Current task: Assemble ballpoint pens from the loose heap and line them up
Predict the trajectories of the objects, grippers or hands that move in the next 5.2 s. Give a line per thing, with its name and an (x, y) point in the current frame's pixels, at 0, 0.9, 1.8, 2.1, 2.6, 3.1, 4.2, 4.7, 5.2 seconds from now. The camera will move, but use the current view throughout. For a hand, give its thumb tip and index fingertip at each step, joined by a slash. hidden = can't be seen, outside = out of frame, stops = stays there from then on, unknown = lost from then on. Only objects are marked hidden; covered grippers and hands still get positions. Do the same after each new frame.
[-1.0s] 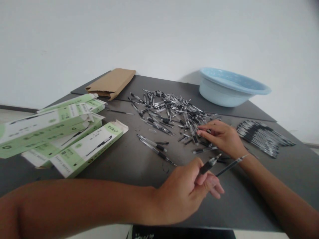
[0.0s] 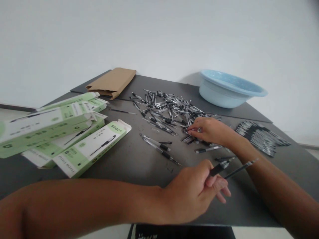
clear pen with black grip: (215, 171) (222, 178) (207, 169) (207, 172) (206, 174) (207, 176) (208, 175) stops
black ink refill: (234, 173) (241, 180) (230, 173) (231, 179) (228, 182) (228, 184) (229, 181) (228, 184) (223, 185)
small silver pen tip cone: hidden (188, 130) (238, 144) (242, 156) (242, 158) (238, 161) (235, 162) (236, 165) (222, 169)
left hand: (227, 184)/(211, 187) (230, 190)/(218, 193) (224, 180)/(217, 188) (225, 185)/(216, 193) (222, 187)/(216, 194) (222, 189)/(216, 194) (220, 186)/(216, 194) (224, 188)/(218, 195) (222, 188)/(216, 195)
right hand: (190, 131)/(187, 131) (189, 131)/(185, 130) (238, 152)/(234, 143) (246, 163)/(242, 156) (250, 167)/(240, 158) (247, 170)/(238, 161) (245, 174)/(234, 163) (245, 180)/(237, 167) (245, 179)/(235, 167)

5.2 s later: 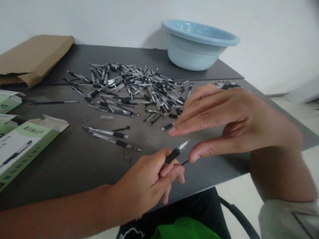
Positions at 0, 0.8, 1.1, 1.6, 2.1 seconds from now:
clear pen with black grip: (170, 158) (169, 158) (169, 158) (150, 145) (144, 141)
black ink refill: (184, 163) (188, 160) (187, 161) (178, 138) (167, 132)
small silver pen tip cone: (183, 145) (181, 146) (181, 147) (153, 131) (147, 126)
left hand: (182, 167)/(176, 176) (180, 167)/(178, 175) (180, 167)/(177, 178) (171, 148)/(156, 164) (164, 140)/(157, 159)
right hand: (192, 163)/(182, 148) (185, 157)/(184, 152) (183, 155)/(183, 151) (291, 27)/(197, 84) (166, 136)/(168, 136)

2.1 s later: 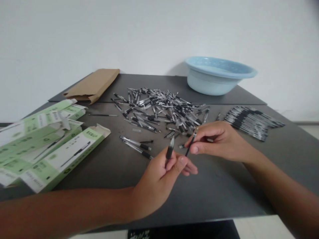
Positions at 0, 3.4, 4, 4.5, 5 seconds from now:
clear pen with black grip: (169, 154) (192, 163) (180, 160) (179, 160) (179, 163)
black ink refill: (188, 149) (199, 169) (193, 164) (195, 171) (196, 179)
small silver pen tip cone: (172, 142) (201, 154) (188, 149) (185, 149) (185, 153)
clear pen cap with black clip: hidden (148, 104) (159, 93) (194, 122) (196, 135)
left hand: (186, 156)/(179, 171) (207, 187)/(184, 178) (195, 173)/(181, 173) (198, 178)/(177, 177) (202, 183)/(186, 183)
right hand: (188, 153)/(189, 153) (148, 104)/(147, 106) (156, 95)/(157, 93) (192, 119)/(184, 108) (193, 144)/(193, 129)

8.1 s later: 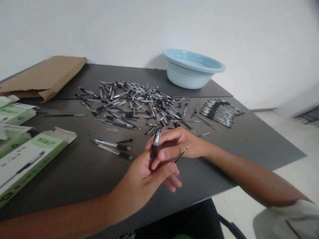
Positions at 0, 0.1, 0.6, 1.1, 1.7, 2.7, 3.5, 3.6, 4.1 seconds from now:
clear pen with black grip: (154, 153) (154, 153) (175, 114) (239, 84) (235, 107) (233, 106) (235, 108) (235, 108) hidden
black ink refill: (177, 159) (178, 160) (179, 162) (179, 167) (178, 174) (179, 178) (175, 163) (172, 156) (169, 160)
clear pen cap with black clip: (158, 137) (159, 137) (189, 91) (234, 76) hidden hidden hidden hidden hidden
left hand: (181, 163)/(174, 158) (181, 163)/(173, 156) (181, 164)/(168, 150) (181, 170)/(171, 158) (182, 175)/(170, 165) (181, 178)/(171, 171) (176, 166)/(175, 166) (173, 158)/(173, 161) (175, 159)/(170, 162)
right hand: (160, 160)/(149, 155) (159, 159)/(149, 156) (183, 104)/(176, 106) (237, 83)/(236, 83) (237, 104)/(238, 101) (234, 102)/(233, 101) (246, 96)/(246, 94) (260, 92)/(259, 87) (206, 83)/(218, 63)

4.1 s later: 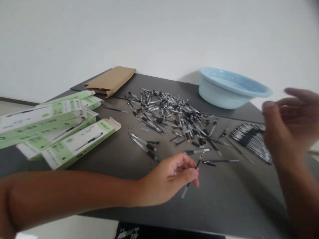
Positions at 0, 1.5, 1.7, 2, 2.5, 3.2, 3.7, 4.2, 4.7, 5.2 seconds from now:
black ink refill: (194, 171) (201, 177) (200, 177) (201, 178) (202, 180) (190, 164) (174, 146) (172, 153) (173, 154) (177, 160)
small clear plastic cap tube: (145, 129) (144, 131) (145, 132) (142, 125) (146, 130) (177, 131) (189, 146) (189, 149) (186, 149) (195, 162)
left hand: (201, 172)/(194, 173) (198, 181)/(198, 183) (198, 183)/(199, 186) (199, 184)/(199, 185) (201, 187)/(199, 186) (187, 167)/(188, 177) (179, 150)/(175, 157) (191, 153)/(187, 160) (188, 152)/(188, 155) (198, 166)/(194, 169)
right hand: (248, 107)/(267, 90) (145, 134)/(146, 132) (146, 134)/(146, 133) (139, 124)/(141, 130) (145, 128)/(146, 134) (176, 132)/(171, 128) (189, 144)/(188, 143) (191, 157)/(185, 150) (192, 153)/(186, 149) (199, 168)/(197, 163)

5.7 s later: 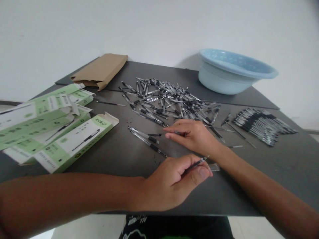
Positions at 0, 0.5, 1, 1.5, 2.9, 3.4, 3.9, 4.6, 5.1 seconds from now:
black ink refill: (193, 166) (191, 162) (184, 148) (182, 144) (179, 147) (187, 139) (177, 135) (168, 140) (168, 142)
small clear plastic cap tube: (213, 167) (208, 164) (198, 146) (194, 142) (193, 150) (200, 146) (190, 137) (194, 145) (196, 150)
black pen clip: (155, 135) (153, 134) (170, 126) (190, 125) (202, 140) (209, 122) (201, 137) (203, 143) (206, 145)
left hand: (206, 168)/(211, 177) (203, 160)/(208, 176) (195, 147)/(199, 160) (193, 143)/(197, 153) (198, 151)/(188, 157) (198, 140)/(208, 150) (189, 132)/(196, 138) (194, 149)/(192, 142) (195, 155)/(196, 150)
right hand: (167, 136)/(163, 131) (158, 134)/(156, 135) (172, 125)/(170, 126) (198, 131)/(185, 127) (203, 144)/(193, 144) (211, 128)/(194, 134) (204, 139)/(191, 130) (203, 153)/(199, 140) (206, 154)/(205, 144)

